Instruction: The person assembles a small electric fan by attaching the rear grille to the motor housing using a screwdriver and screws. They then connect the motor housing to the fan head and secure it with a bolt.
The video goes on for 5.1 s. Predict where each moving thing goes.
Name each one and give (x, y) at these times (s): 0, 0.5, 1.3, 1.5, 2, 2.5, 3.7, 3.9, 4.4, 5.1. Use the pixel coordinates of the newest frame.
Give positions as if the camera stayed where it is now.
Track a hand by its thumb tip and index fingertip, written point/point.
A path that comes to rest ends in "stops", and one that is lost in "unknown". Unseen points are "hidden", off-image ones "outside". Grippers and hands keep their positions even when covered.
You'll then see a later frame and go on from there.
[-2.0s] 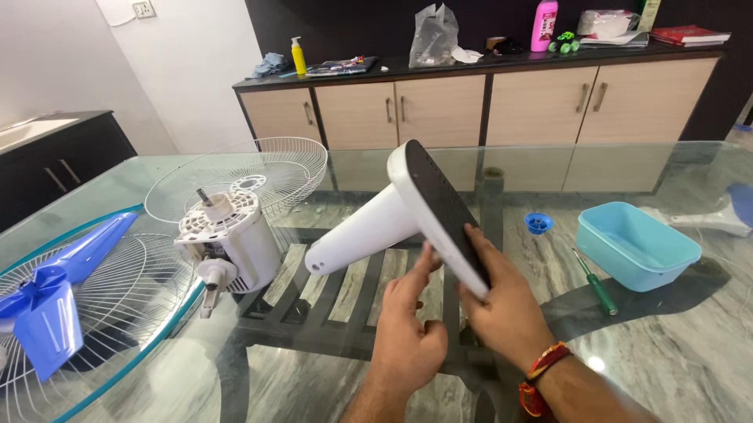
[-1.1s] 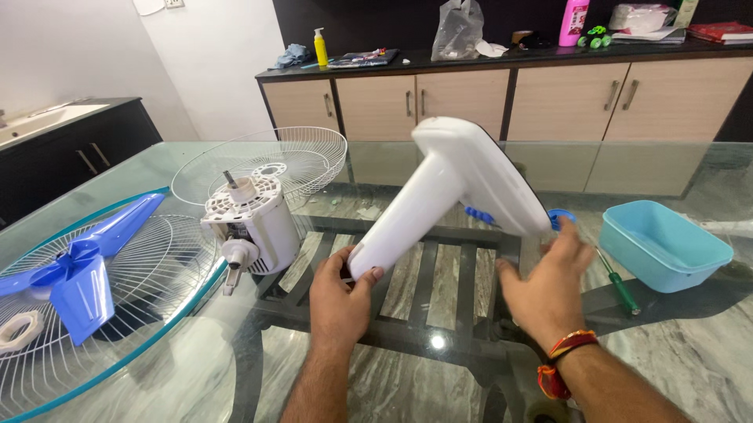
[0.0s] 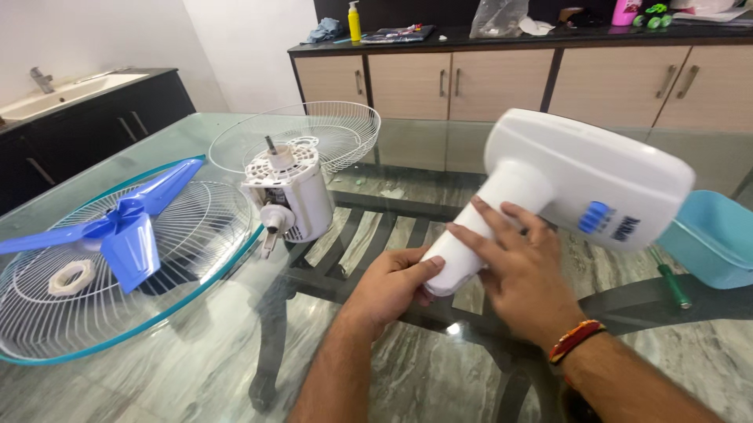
white fan base stand: (527, 189) (519, 191) (521, 191) (523, 192) (525, 192) (523, 188) (531, 166) (523, 165) (519, 170) (530, 172)
white fan motor housing: (289, 195) (289, 195) (295, 200) (298, 201) (321, 220) (331, 223) (319, 214) (322, 215) (329, 216) (324, 221)
left hand: (443, 257)/(451, 254) (292, 231)/(217, 224) (357, 232)/(345, 250) (322, 231)/(317, 237) (384, 245)/(381, 244) (397, 241)/(398, 247) (376, 224)/(387, 235) (378, 219)/(391, 233) (385, 220)/(398, 233) (388, 222)/(406, 243)
right hand: (483, 272)/(452, 230) (486, 271)/(454, 239) (491, 271)/(458, 240) (493, 272)/(460, 240) (495, 272)/(460, 240) (487, 266)/(486, 213) (477, 210)/(476, 202) (473, 206)/(472, 199) (470, 202)/(471, 198) (477, 191)/(479, 198)

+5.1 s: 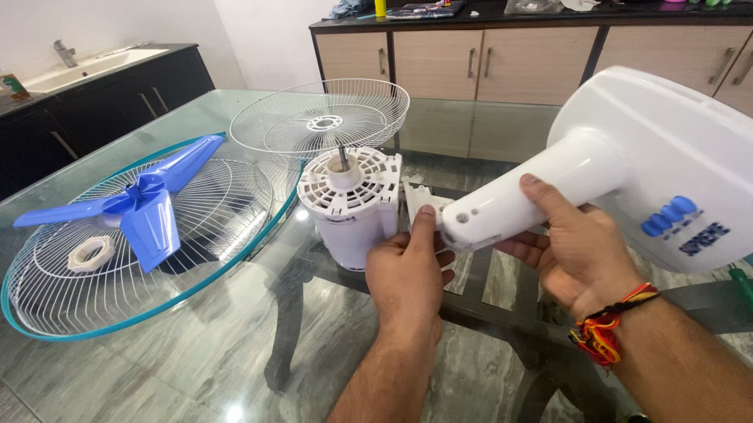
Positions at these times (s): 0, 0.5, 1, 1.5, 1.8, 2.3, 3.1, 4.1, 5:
white fan base stand: (594, 161) (607, 166) (601, 163) (614, 168) (613, 163) (604, 165) (599, 172) (573, 177) (540, 176)
white fan motor housing: (352, 209) (355, 209) (349, 207) (351, 210) (349, 212) (348, 208) (353, 210) (342, 212) (332, 204)
left hand: (425, 213)/(442, 237) (414, 201)/(428, 223) (415, 198)/(425, 227) (424, 208)/(433, 234) (423, 215)/(432, 239) (400, 207)/(420, 233) (414, 204)/(435, 253) (418, 206)/(418, 207) (392, 203)/(396, 213)
right hand: (530, 181)/(526, 190) (536, 180)/(538, 190) (536, 168)/(532, 183) (535, 171)/(533, 182) (531, 171)/(531, 179) (521, 179)/(522, 182) (512, 183)/(515, 190) (492, 193)/(486, 196) outside

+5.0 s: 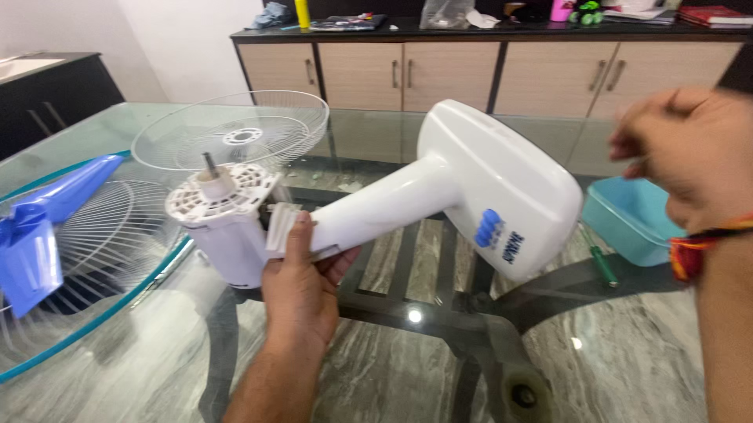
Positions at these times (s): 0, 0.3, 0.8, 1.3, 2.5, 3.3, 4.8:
teal plastic container: (629, 220) (614, 217) (613, 283) (384, 298) (415, 285) (409, 281) (588, 281)
bolt with white knob: hidden hidden hidden hidden hidden (443, 271) (614, 239)
left hand: (300, 218)/(310, 227) (296, 217)/(305, 226) (296, 215)/(304, 226) (305, 210)/(324, 218) (402, 356)/(391, 255) (418, 332)/(365, 251) (626, 341)/(522, 261)
right hand: (622, 119)/(621, 119) (625, 233)/(617, 205) (660, 334)/(648, 313) (416, 345)/(402, 332) (402, 325)/(402, 307) (459, 278)/(435, 254) (624, 247)/(629, 235)

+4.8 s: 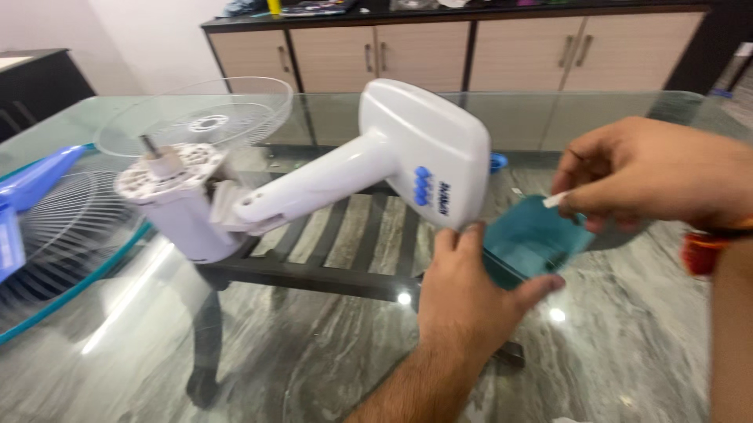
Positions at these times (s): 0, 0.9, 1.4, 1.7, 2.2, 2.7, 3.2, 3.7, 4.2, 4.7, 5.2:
white fan base stand: (379, 155) (379, 155) (393, 139) (392, 132) (401, 117) (400, 129) (387, 134) (391, 133) (383, 134) (396, 132) (371, 126)
white fan motor housing: (181, 201) (181, 201) (199, 194) (202, 200) (207, 203) (212, 207) (204, 211) (200, 210) (201, 216) (197, 220) (218, 241)
bolt with white knob: (555, 201) (366, 222) (342, 174) (334, 161) (366, 147) (383, 150) (362, 165) (366, 160) (341, 167) (349, 168) (360, 185)
left hand: (558, 290)/(472, 225) (256, 206)/(301, 236) (243, 205)/(287, 198) (263, 199)/(297, 193) (270, 197)/(305, 189) (270, 200)/(311, 189) (262, 202)/(303, 190) (255, 202)/(298, 217) (101, 185)/(127, 224) (156, 236)/(174, 215) (204, 299)/(187, 223)
right hand: (563, 207)/(570, 197) (366, 234)/(358, 215) (345, 184)/(342, 173) (338, 172)/(334, 158) (363, 158)/(359, 143) (374, 155)/(371, 149) (358, 170)/(348, 164) (362, 166)/(355, 153) (340, 177)/(337, 169) (344, 176)/(339, 168) (357, 189)/(344, 187)

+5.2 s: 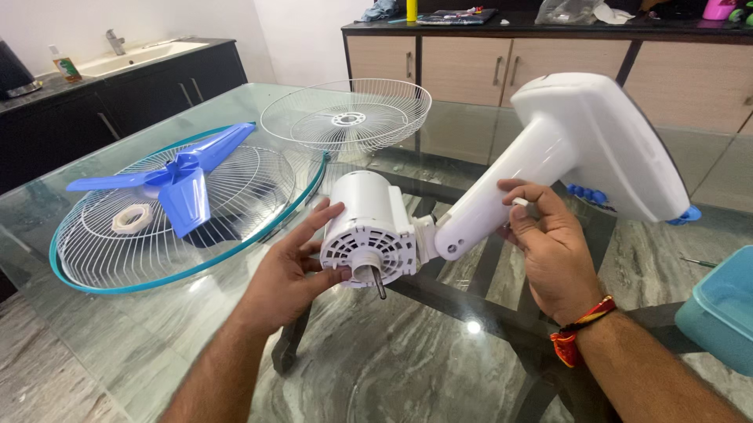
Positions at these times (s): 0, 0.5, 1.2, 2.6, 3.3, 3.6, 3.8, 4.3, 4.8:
white fan base stand: (548, 145) (557, 146) (559, 150) (557, 95) (534, 96) (551, 121) (553, 160) (562, 183) (559, 178)
white fan motor housing: (368, 229) (377, 251) (351, 254) (348, 246) (350, 252) (346, 231) (342, 214) stops
bolt with white knob: (521, 203) (507, 201) (480, 204) (473, 182) (464, 193) (468, 199) (472, 215) (496, 213) hidden
left hand: (347, 279)/(346, 206) (441, 243)/(431, 181) (403, 232)/(396, 177) (407, 201)/(410, 182) (425, 262)/(420, 216) (420, 252)/(423, 218) (415, 259)/(419, 224) (401, 266)/(422, 245) (400, 254)/(408, 236)
right hand: (515, 206)/(504, 202) (501, 207)/(494, 200) (475, 215)/(464, 204) (470, 194)/(455, 186) (463, 201)/(449, 194) (471, 210)/(459, 196) (473, 225)/(465, 212) (488, 222)/(476, 220) (470, 254)/(464, 264)

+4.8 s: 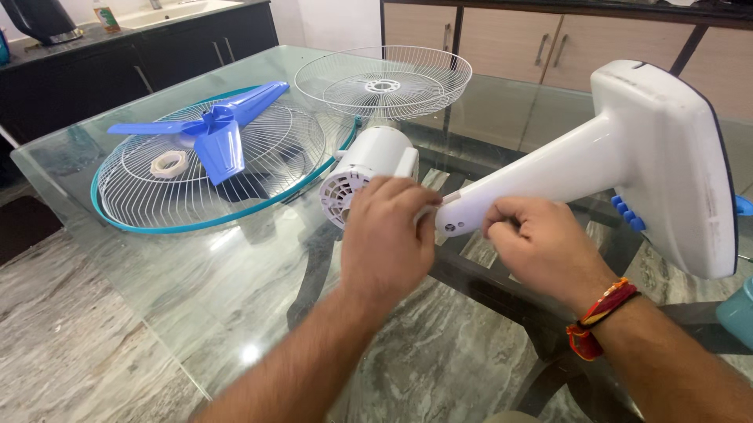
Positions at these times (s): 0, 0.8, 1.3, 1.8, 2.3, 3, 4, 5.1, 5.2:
white fan base stand: (600, 149) (596, 156) (637, 167) (604, 132) (638, 124) (643, 121) (639, 124) (621, 114) (616, 113)
white fan motor housing: (369, 170) (366, 190) (368, 188) (365, 190) (366, 193) (372, 194) (379, 195) (366, 199) (364, 198)
left hand: (428, 216)/(437, 198) (414, 248)/(407, 231) (411, 201)/(428, 206) (423, 203)/(430, 202) (440, 203)/(446, 207) (449, 203)/(454, 224) (451, 210)/(468, 222) (416, 194)/(451, 190) (408, 193)/(449, 191)
right hand: (497, 223)/(489, 233) (425, 202)/(422, 194) (416, 187)/(425, 185) (525, 206)/(490, 163) (539, 208)/(511, 170) (527, 211)/(500, 168) (512, 206)/(484, 161) (491, 200)/(457, 157) (492, 193)/(456, 157)

